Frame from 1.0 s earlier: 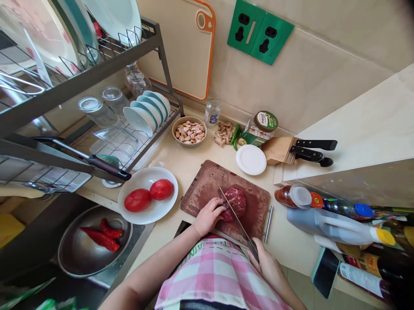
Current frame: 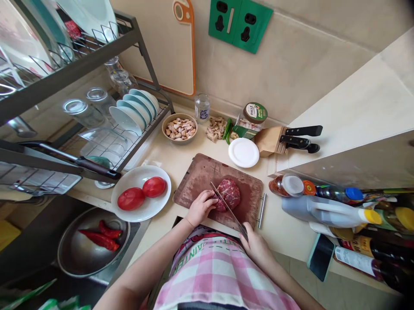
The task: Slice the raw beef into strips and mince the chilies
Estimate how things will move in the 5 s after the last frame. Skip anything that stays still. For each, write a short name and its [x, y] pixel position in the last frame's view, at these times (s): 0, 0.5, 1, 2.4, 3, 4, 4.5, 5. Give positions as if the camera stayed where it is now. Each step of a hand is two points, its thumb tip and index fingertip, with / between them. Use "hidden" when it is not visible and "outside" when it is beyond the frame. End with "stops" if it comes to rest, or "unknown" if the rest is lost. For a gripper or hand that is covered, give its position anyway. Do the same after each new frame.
black-handled kitchen knife: [231, 213] [234, 215] [244, 230] [254, 221] [247, 210] [246, 214] [261, 219] [265, 222]
chunk of raw beef: [226, 195] [225, 193] [223, 193] [227, 189] [228, 190] [225, 192] [223, 193] [221, 189]
narrow slab of raw beef: hidden hidden hidden hidden [197, 204] [197, 204] [201, 204] [191, 193]
left hand: [216, 205]/[219, 201] [216, 206]/[219, 202] [218, 212]/[218, 198] [228, 197]/[231, 189] [226, 196]/[230, 189] [225, 195]/[229, 190] [194, 208]/[197, 199] [229, 189]/[219, 186]
right hand: [242, 233]/[241, 228] [245, 235]/[243, 230] [263, 259]/[259, 256] [270, 246]/[265, 240] [256, 225]/[253, 219] [257, 234]/[255, 229] [273, 241]/[267, 239] unknown

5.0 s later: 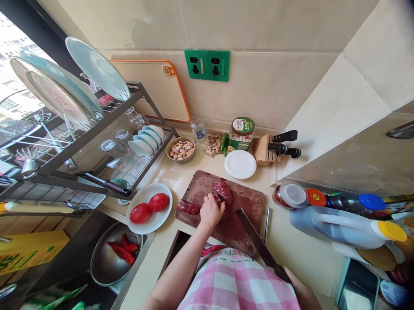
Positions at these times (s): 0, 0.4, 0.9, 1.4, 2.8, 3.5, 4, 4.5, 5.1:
black-handled kitchen knife: [263, 238] [267, 240] [258, 237] [240, 234] [239, 232] [229, 219] [247, 235] [240, 236] [237, 228]
chunk of raw beef: [217, 202] [219, 206] [224, 214] [222, 214] [222, 213] [220, 213] [225, 215] [222, 215] [222, 214]
left hand: [223, 202]/[214, 200] [217, 215]/[225, 203] [229, 217]/[230, 213] [224, 215]/[227, 213] stops

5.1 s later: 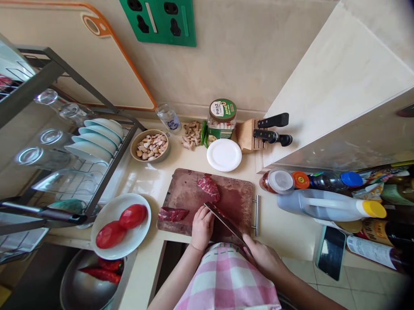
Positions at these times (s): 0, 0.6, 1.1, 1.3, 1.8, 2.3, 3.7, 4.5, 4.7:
black-handled kitchen knife: [228, 225] [218, 218] [236, 232] [232, 234] [230, 230] [220, 220] [226, 226] [239, 230] [234, 230]
right hand: [247, 248]/[242, 243] [235, 235]/[232, 232] [250, 255]/[246, 248] [249, 259]/[246, 250] [247, 255]/[242, 247] [235, 242]/[233, 239] [240, 248]/[237, 245] [248, 250]/[245, 245] [248, 254]/[244, 249]

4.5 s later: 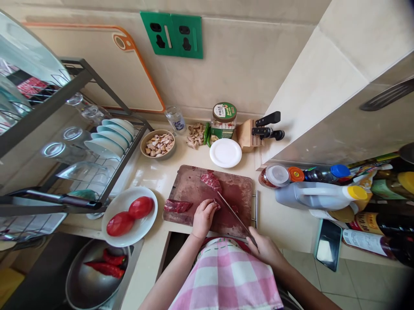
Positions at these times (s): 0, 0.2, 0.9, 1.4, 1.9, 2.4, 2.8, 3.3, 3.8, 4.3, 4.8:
black-handled kitchen knife: [239, 220] [234, 219] [232, 221] [228, 216] [239, 221] [232, 221] [224, 212] [215, 206] [233, 219] [230, 223] [225, 218]
right hand: [248, 237]/[245, 235] [248, 240]/[244, 237] [244, 241]/[241, 237] [239, 235]/[236, 233] [249, 240]/[245, 236] [244, 242]/[241, 239] [236, 233]/[234, 231] [228, 224]/[227, 222] [244, 239]/[241, 235] [245, 245]/[241, 243] [239, 240]/[236, 236]

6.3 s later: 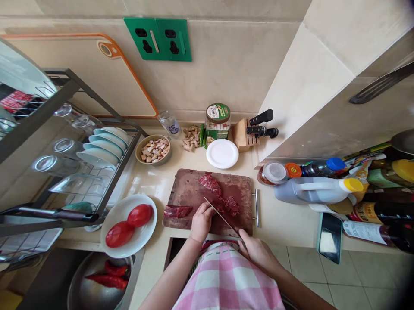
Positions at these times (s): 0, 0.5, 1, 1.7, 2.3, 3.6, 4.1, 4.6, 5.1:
black-handled kitchen knife: [226, 221] [229, 223] [234, 219] [237, 218] [224, 220] [228, 222] [222, 214] [219, 206] [225, 218]
right hand: [243, 244]/[239, 240] [240, 241]/[237, 238] [243, 238]/[241, 237] [247, 241]/[243, 235] [238, 238]/[235, 236] [240, 240]/[237, 239] [236, 235]/[234, 235] [229, 223]/[228, 222] [236, 238]/[234, 239]

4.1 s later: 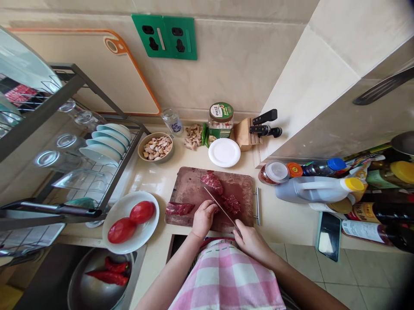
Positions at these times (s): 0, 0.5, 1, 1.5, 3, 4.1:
black-handled kitchen knife: [224, 212] [221, 204] [227, 216] [224, 213] [220, 208] [227, 210]
right hand: [238, 233]/[235, 232] [231, 221]/[229, 220] [238, 235]/[236, 236] [235, 231]/[233, 230] [234, 229]/[232, 229] [238, 226]/[236, 224]

